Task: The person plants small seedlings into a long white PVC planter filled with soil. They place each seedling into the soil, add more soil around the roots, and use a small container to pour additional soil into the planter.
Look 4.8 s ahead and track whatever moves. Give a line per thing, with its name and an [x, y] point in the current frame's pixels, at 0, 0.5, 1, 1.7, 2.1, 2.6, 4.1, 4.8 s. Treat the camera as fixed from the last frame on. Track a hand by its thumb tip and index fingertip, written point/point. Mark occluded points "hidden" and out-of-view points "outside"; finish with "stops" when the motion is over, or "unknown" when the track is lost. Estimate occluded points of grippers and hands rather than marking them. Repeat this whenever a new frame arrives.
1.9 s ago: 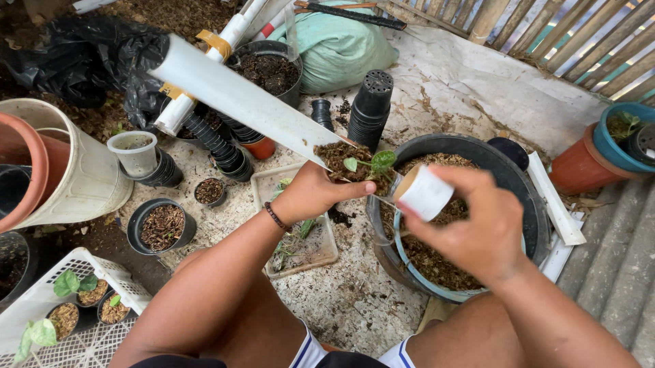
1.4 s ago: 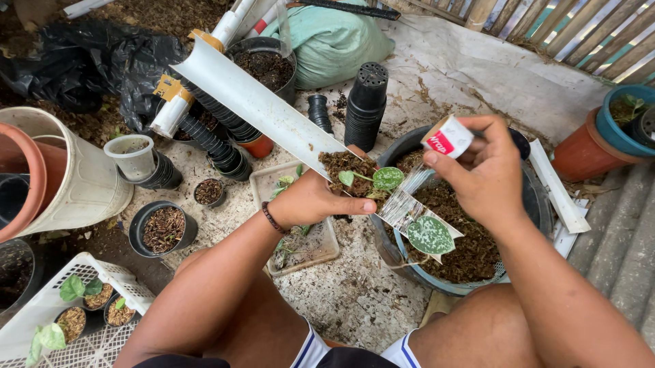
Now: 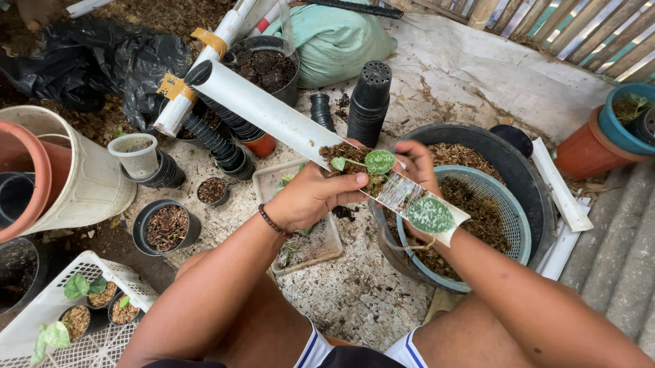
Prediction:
white PVC half-pipe planter with seedling: [322, 146] [298, 140] [294, 142] [317, 147] [318, 148] [327, 152] [310, 140] [335, 154]
small roll of clear plastic wrap: [403, 167] [354, 196] [350, 204] [427, 141] [426, 143] [419, 143] [358, 197] [406, 202]
left hand: [361, 176]/[367, 152] [361, 167]/[355, 156] [357, 167]/[349, 156] [373, 184]/[368, 168] [371, 183]/[369, 166] [375, 192]/[377, 169] [363, 169]/[354, 136] [378, 203]/[378, 167]
right hand: [391, 175]/[396, 149] [354, 202]/[355, 187] [346, 224]/[357, 184] [409, 160]/[445, 129] [415, 157]/[435, 132] [407, 159]/[427, 132] [365, 204]/[363, 185] [409, 222]/[422, 181]

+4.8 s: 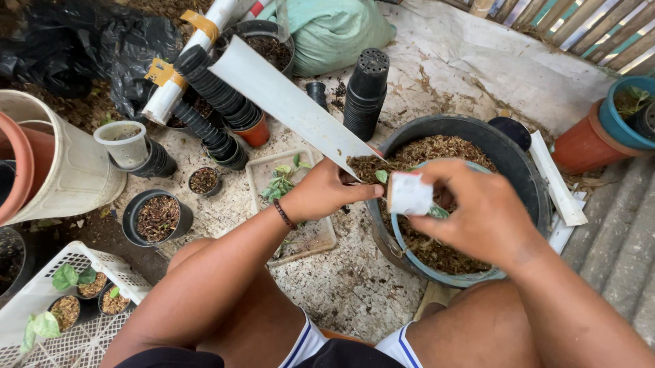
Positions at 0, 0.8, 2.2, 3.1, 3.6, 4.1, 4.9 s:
white PVC half-pipe planter with seedling: [336, 143] [349, 157] [343, 152] [338, 135] [326, 127] [333, 138] [355, 166]
small roll of clear plastic wrap: [409, 193] [433, 151] [411, 160] [382, 173] [366, 180] [386, 197] [441, 146]
left hand: [380, 194]/[380, 157] [389, 214]/[394, 176] [364, 183]/[380, 160] [364, 162]/[364, 129] [360, 148]/[351, 119] [367, 163]/[360, 135] [387, 207]/[390, 168]
right hand: [412, 214]/[427, 172] [419, 173]/[452, 135] [404, 177]/[409, 143] [404, 150]/[386, 149] [369, 190]/[375, 169] [391, 222]/[395, 182] [427, 171]/[456, 130]

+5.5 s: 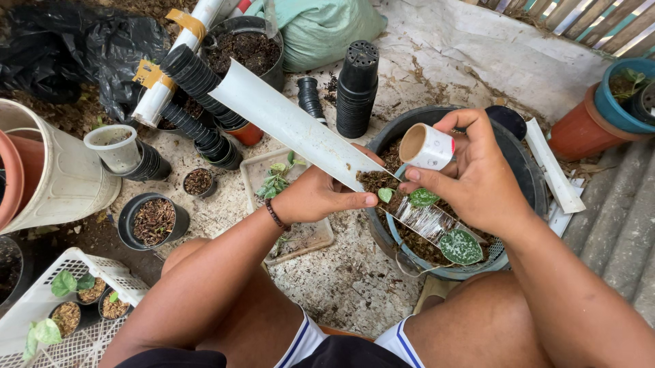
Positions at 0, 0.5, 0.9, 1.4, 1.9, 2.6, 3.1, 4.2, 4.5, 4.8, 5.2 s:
white PVC half-pipe planter with seedling: [343, 163] [342, 160] [342, 159] [340, 162] [340, 160] [312, 128] [325, 143] [342, 167] [345, 173] [344, 177] [341, 160]
small roll of clear plastic wrap: [427, 147] [431, 151] [430, 150] [422, 143] [405, 149] [362, 176] [413, 170] [452, 149] [441, 141] [438, 137] [391, 162]
left hand: [375, 203]/[380, 165] [372, 199]/[376, 162] [372, 201]/[378, 163] [369, 205]/[378, 168] [360, 192]/[368, 150] [354, 149]/[337, 111] [366, 167]/[355, 128] [373, 201]/[373, 158] [375, 209]/[376, 167] [372, 213]/[376, 171] [363, 200]/[369, 153]
right hand: [413, 171]/[438, 129] [412, 176]/[447, 130] [412, 175]/[446, 132] [410, 162]/[430, 133] [401, 156]/[402, 123] [364, 188]/[378, 156] [411, 196]/[439, 148] [438, 179]/[474, 126] [429, 172]/[462, 121] [429, 166]/[454, 118] [394, 173]/[389, 157]

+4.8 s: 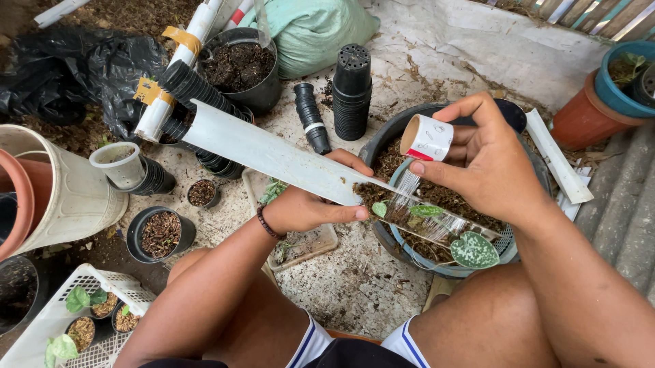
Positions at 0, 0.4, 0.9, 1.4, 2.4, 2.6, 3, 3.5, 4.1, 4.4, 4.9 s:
white PVC half-pipe planter with seedling: [336, 182] [332, 165] [343, 150] [359, 134] [399, 154] [401, 158] [401, 159] [400, 156] [334, 147] [357, 156] [361, 159]
small roll of clear plastic wrap: [427, 138] [384, 164] hidden hidden hidden hidden hidden hidden hidden hidden hidden
left hand: [364, 216]/[368, 175] [355, 203]/[360, 157] [355, 191]/[365, 143] [349, 159]/[362, 128] [378, 172]/[388, 150] [380, 174]/[389, 154] [379, 175]/[389, 156] [376, 175]/[386, 155] [322, 152]/[327, 134] [343, 161]/[349, 142] [349, 164]/[355, 143]
right hand: [418, 167]/[441, 119] [387, 175]/[383, 160] [382, 175]/[356, 175] [384, 172]/[368, 167] [392, 191]/[383, 191] [399, 186]/[383, 178] [394, 192]/[378, 197] [402, 194]/[387, 191] [443, 344]/[463, 339] [526, 351]/[552, 351] [506, 284]/[538, 282]

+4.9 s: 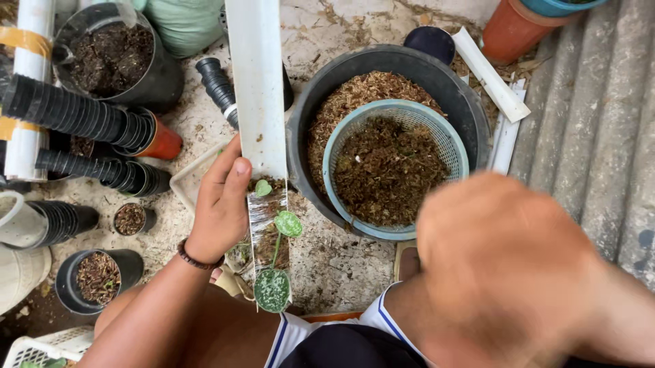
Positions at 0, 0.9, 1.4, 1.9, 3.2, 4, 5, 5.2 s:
white PVC half-pipe planter with seedling: [263, 148] [268, 147] [296, 151] [332, 146] [302, 149] [283, 141] [295, 145] [310, 147]
clump of brown moss: hidden hidden hidden hidden hidden hidden [368, 118] [318, 159]
left hand: [245, 161]/[253, 128] [246, 164]/[256, 126] [273, 172]/[284, 137] [311, 180]/[319, 149] [286, 162]/[293, 136] [263, 158]/[270, 122] [276, 166]/[283, 129] [290, 172]/[299, 135]
right hand: [418, 307]/[460, 285] [361, 201]/[352, 190] [367, 154]/[367, 141] [335, 193]/[321, 170] [359, 184]/[350, 172] [349, 167]/[345, 154] [372, 119]/[361, 105] [330, 161]/[322, 139]

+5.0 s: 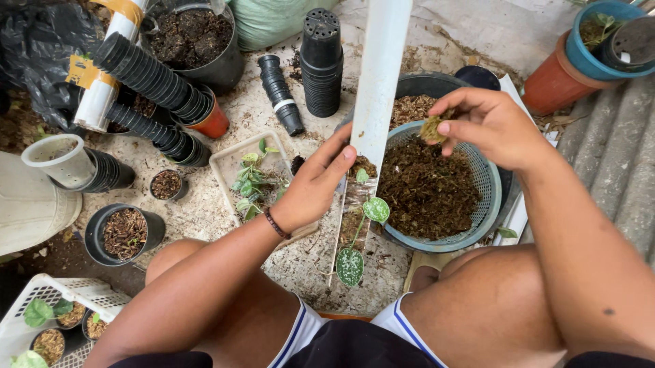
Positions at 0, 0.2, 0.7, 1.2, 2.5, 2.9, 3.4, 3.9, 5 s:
white PVC half-pipe planter with seedling: [369, 138] [383, 142] [385, 140] [388, 142] [374, 135] [361, 130] [376, 138] [387, 141] [350, 134]
small roll of clear plastic wrap: hidden hidden hidden hidden hidden hidden hidden [344, 176] [352, 187]
clump of brown moss: [435, 129] [393, 152] [378, 173] [378, 179] [378, 167] [366, 157] [376, 175] hidden [368, 146]
left hand: [352, 151]/[358, 123] [364, 159]/[370, 131] [366, 164]/[372, 135] [368, 164]/[373, 136] [360, 157]/[365, 129] [350, 151]/[354, 122] [365, 164]/[365, 126] [375, 175]/[371, 135] [354, 154]/[357, 148]
right hand: [439, 130]/[430, 116] [405, 155]/[401, 135] [383, 173]/[377, 159] [387, 183]/[377, 171] [395, 169]/[383, 151] [381, 159]/[370, 129] [371, 161]/[363, 138] [377, 163]/[367, 138] [348, 203]/[347, 169]

